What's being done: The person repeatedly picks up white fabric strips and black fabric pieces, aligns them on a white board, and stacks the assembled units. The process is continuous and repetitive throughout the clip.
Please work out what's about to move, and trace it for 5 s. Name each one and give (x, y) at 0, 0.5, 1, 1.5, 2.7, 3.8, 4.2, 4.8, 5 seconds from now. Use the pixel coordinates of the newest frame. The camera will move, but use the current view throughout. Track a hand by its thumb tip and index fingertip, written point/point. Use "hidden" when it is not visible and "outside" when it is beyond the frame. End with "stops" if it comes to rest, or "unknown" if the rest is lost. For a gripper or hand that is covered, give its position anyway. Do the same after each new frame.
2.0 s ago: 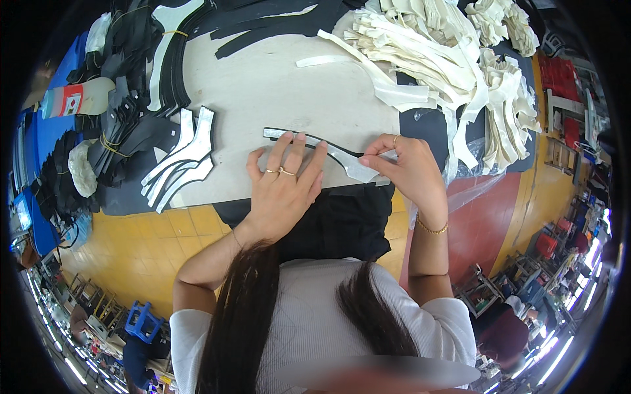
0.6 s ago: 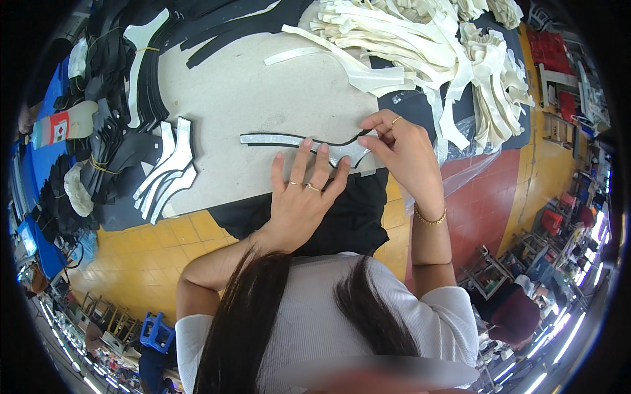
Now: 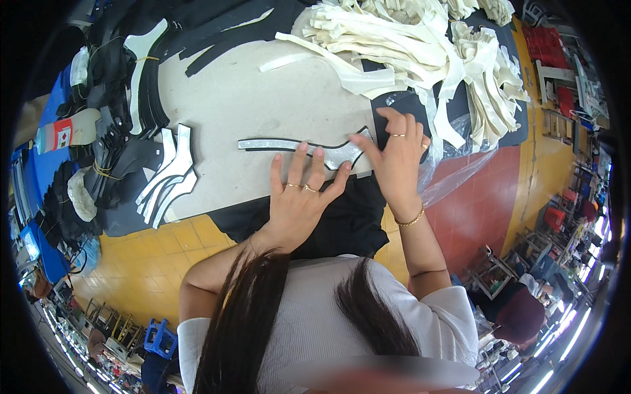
white curved fabric strip: (314, 150) (307, 192) (163, 170) stops
black curved fabric piece: (314, 145) (307, 188) hidden hidden (169, 172) stops
white curved fabric strip: (315, 56) (315, 56) (303, 62) (464, 128) (283, 144) (290, 144) (297, 145) (289, 145) (291, 144)
black curved fabric piece: hidden hidden (226, 37) (241, 32) (290, 136) (284, 140) (297, 150) (283, 141) (286, 140)
left hand: (327, 186)/(344, 166) (298, 207)/(318, 183) (204, 113)/(195, 93) (256, 37)/(250, 31) (285, 188)/(264, 157) (285, 188)/(261, 155) (287, 184)/(254, 144) (288, 180)/(271, 143) (297, 179)/(282, 145)
right hand: (357, 136)/(381, 112) (348, 87)/(345, 76) (311, 60)/(309, 51) (500, 79)/(488, 69) (263, 144)/(274, 150) (275, 141)/(289, 147) (293, 142)/(308, 148) (290, 143)/(306, 146) (297, 147)/(312, 144)

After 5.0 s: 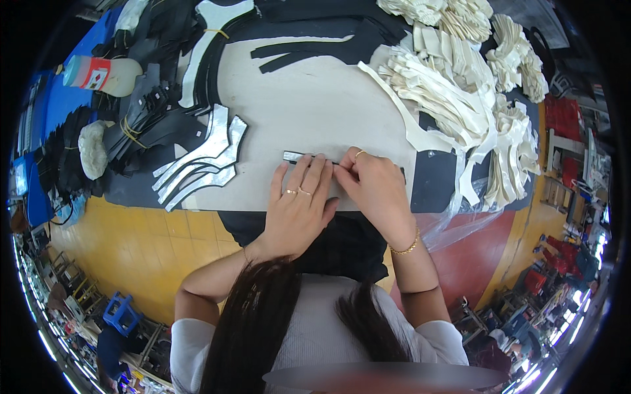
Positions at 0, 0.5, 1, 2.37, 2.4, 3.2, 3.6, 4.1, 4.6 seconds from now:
white curved fabric strip: (335, 167) (345, 177) (342, 175) (344, 187) (343, 188) (204, 149) stops
black curved fabric piece: (335, 164) (348, 172) (344, 171) (346, 183) (345, 184) (258, 164) (207, 154) stops
white curved fabric strip: (402, 108) (402, 108) (402, 108) (402, 108) (402, 108) (392, 105) (454, 144) (474, 181) (350, 181)
black curved fabric piece: (315, 46) (315, 46) (315, 46) (315, 46) (315, 46) (315, 46) (322, 43) (377, 182) (326, 178)
left hand: (328, 200)/(327, 166) (328, 199)/(331, 168) (340, 217)/(351, 183) (343, 218)/(365, 207) (343, 219)/(366, 208) (277, 125)/(273, 99) (336, 52)/(332, 39) (370, 184)/(369, 164) (324, 229)/(317, 193)
right hand: (339, 171)/(353, 173) (379, 186)/(390, 174) (379, 183)/(388, 170) (398, 170)/(418, 159) (404, 170)/(422, 159) (394, 117)/(399, 102) (448, 148)/(437, 141) (468, 180)/(459, 173) (343, 175)/(347, 179)

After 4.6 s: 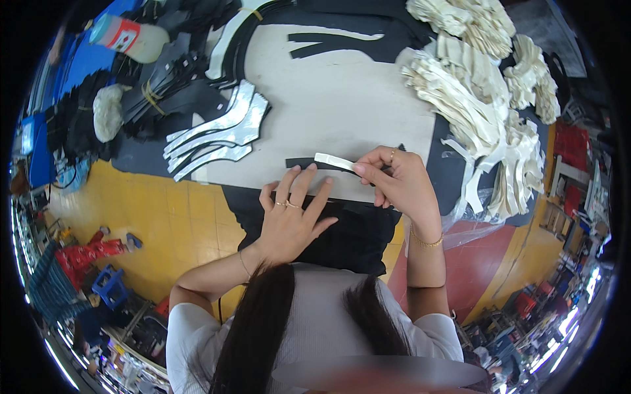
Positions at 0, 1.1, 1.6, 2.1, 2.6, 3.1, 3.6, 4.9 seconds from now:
white curved fabric strip: (363, 171) (344, 166) (350, 168) (351, 168) (350, 167) (353, 170) stops
black curved fabric piece: (340, 169) (340, 169) (345, 161) (347, 162) (349, 161) (359, 164) (356, 164) (360, 168)
left hand: (330, 218)/(328, 180) (321, 221)/(322, 188) (322, 217)/(310, 172) (323, 211)/(307, 163) (335, 205)/(333, 166) (351, 206)/(353, 167) (353, 206)/(359, 169) (352, 195)/(358, 165)
right hand: (357, 165)/(359, 170) (328, 162)/(337, 167) (346, 164)/(354, 166) (360, 163)/(368, 162) (360, 162)/(367, 161) (386, 168)/(397, 154) (387, 168)/(397, 148) (379, 169)/(382, 150)

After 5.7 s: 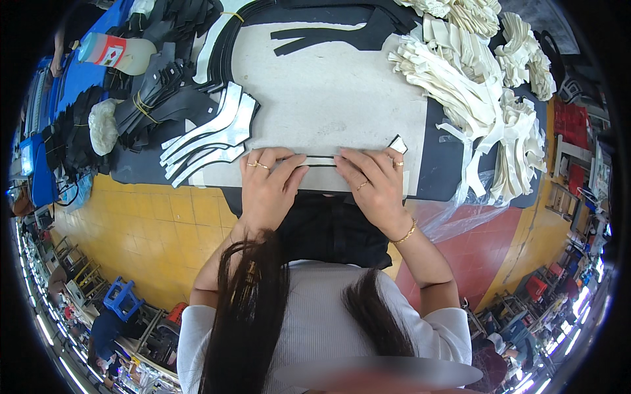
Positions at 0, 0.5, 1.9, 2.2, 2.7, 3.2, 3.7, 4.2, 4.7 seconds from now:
white curved fabric strip: (333, 162) (332, 161) (350, 171) stops
black curved fabric piece: (331, 157) (328, 157) (350, 177) stops
white curved fabric strip: hidden hidden (496, 151) (496, 154) (360, 120) (338, 115) stops
black curved fabric piece: (331, 33) (331, 33) (333, 28) (371, 102) (335, 118) (335, 118) (333, 120) (339, 123) (338, 124)
left hand: (301, 170)/(301, 158) (298, 181)/(303, 175) (342, 35)/(340, 28) (365, 105)/(367, 101) (330, 164)/(326, 131) (325, 168)/(310, 131) (327, 170)/(312, 127) (315, 154)/(304, 121) (314, 149)/(306, 111)
right hand: (347, 174)/(340, 160) (346, 172)/(337, 157) (488, 165)/(486, 157) (492, 161)/(490, 153) (353, 114)/(356, 121) (319, 110)/(329, 119) (322, 111)/(330, 119) (335, 115)/(348, 120) (341, 118)/(352, 121)

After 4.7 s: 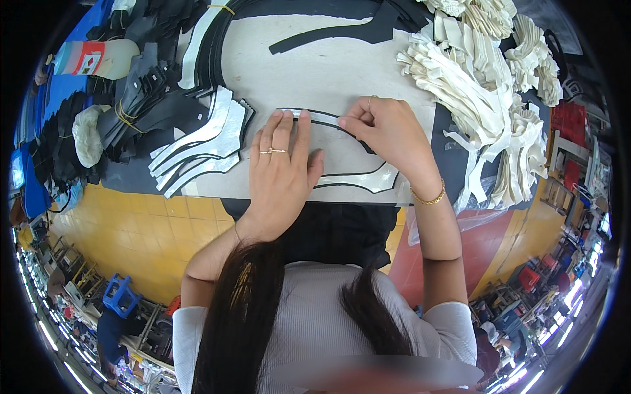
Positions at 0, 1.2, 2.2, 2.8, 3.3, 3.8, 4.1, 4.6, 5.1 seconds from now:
white curved fabric strip: (347, 179) (347, 179) (347, 179) (347, 179) (344, 176) (339, 176) (333, 175) (342, 177) (350, 188)
black curved fabric piece: (347, 185) (347, 185) (347, 185) (347, 185) (342, 181) (336, 183) (331, 182) (342, 183) (349, 194)
white curved fabric strip: (340, 123) (334, 126) (336, 130) (334, 127) (341, 132) (211, 127) stops
black curved fabric piece: (340, 129) (337, 121) (339, 124) (338, 123) (346, 127) (216, 134) stops
white curved fabric strip: hidden hidden hidden hidden hidden hidden hidden (365, 196) (513, 202)
left hand: (314, 154)/(306, 114) (333, 161)/(328, 120) (365, 191)/(363, 146) (359, 169)/(362, 140) (344, 143)/(342, 123) (230, 146)/(220, 127) (314, 192)/(316, 175) (312, 189)/(324, 175) (387, 88)/(374, 38)
right hand: (343, 122)/(354, 124) (372, 124)/(376, 120) (380, 119)/(385, 106) (397, 100)/(403, 85) (355, 185)/(356, 175) (337, 181)/(341, 172) (338, 180)/(343, 172) (363, 194)/(375, 188) (513, 200)/(514, 187)

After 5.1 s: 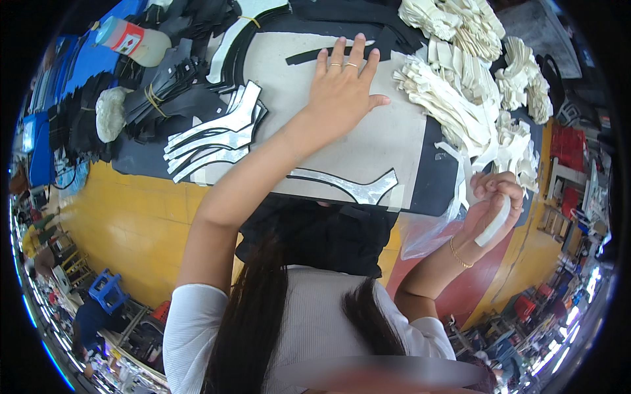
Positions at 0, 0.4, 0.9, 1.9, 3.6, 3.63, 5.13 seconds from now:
white curved fabric strip: (498, 200) (423, 166) (330, 121) (326, 123) (341, 135) (339, 137) (335, 133)
black curved fabric piece: (340, 51) (338, 123) (329, 127) (325, 128) (341, 130) (339, 131) (333, 138)
left hand: (384, 103)/(375, 59) (359, 190)/(363, 138) (317, 183)/(300, 141) (323, 186)/(305, 141) (348, 181)/(337, 134) (348, 183)/(336, 136) (353, 186)/(357, 142)
right hand: (498, 198)/(499, 187) (419, 155)/(415, 152) (318, 119)/(323, 123) (315, 122)/(319, 127) (359, 129)/(368, 116) (362, 131)/(372, 118) (391, 115)/(398, 101)

